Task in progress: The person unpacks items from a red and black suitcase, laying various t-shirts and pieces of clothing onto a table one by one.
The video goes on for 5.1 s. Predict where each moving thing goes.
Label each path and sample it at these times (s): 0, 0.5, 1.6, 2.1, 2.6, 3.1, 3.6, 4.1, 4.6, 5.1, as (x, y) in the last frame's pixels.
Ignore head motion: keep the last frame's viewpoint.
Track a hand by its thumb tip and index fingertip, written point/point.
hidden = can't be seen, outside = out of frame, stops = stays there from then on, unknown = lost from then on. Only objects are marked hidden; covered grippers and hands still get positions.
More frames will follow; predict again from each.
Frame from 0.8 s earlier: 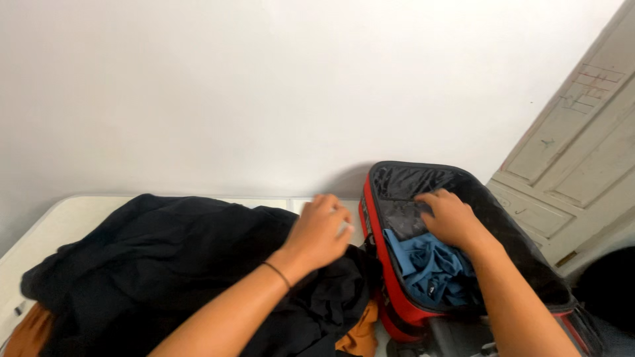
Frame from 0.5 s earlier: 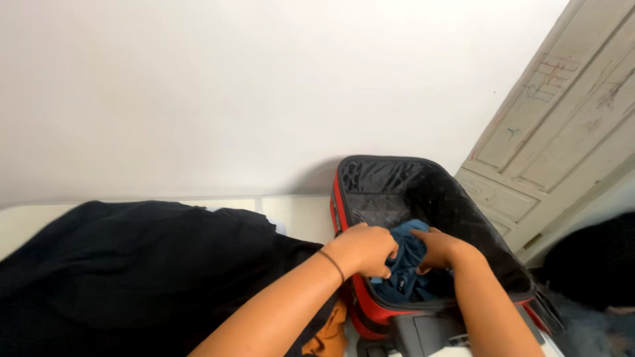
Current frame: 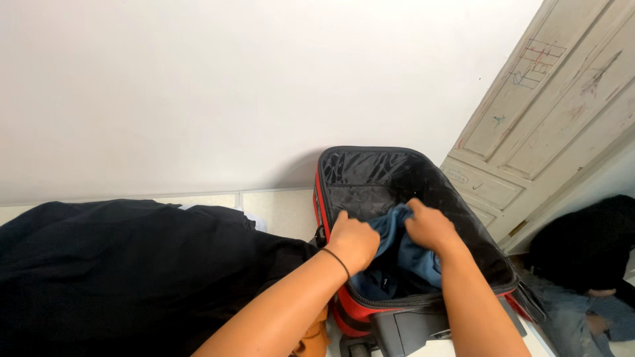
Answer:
blue Calvin Klein t-shirt: (397, 253) (401, 221) (228, 244) (83, 284) outside (101, 310) (104, 302) stops
left hand: (360, 255)/(363, 248) (347, 166)/(354, 152) (153, 196)/(150, 180) outside outside (41, 206)/(33, 173) (174, 257)/(161, 241) (246, 265)/(235, 247) (356, 270)/(352, 264) (268, 230)/(267, 221)
right hand: (411, 223)/(410, 208) (456, 192)/(461, 173) (309, 252)/(305, 217) (204, 244)/(196, 229) (175, 244)/(159, 215) (217, 211)/(217, 180) (185, 293)/(183, 257) (378, 257)/(374, 237) (392, 304)/(392, 307) (351, 221)/(348, 221)

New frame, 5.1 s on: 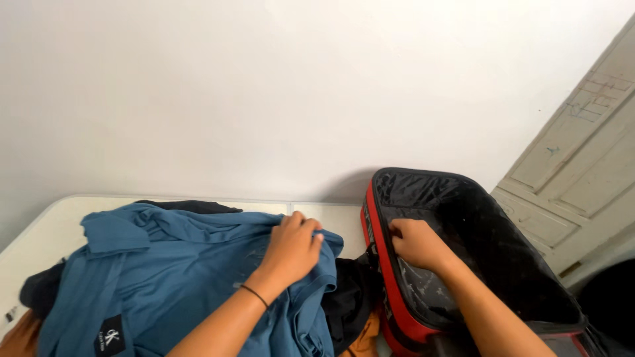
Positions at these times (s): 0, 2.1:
blue Calvin Klein t-shirt: (193, 283) (144, 326)
left hand: (321, 236)/(319, 228) outside
right hand: (396, 236)/(392, 236) (204, 271)/(241, 255)

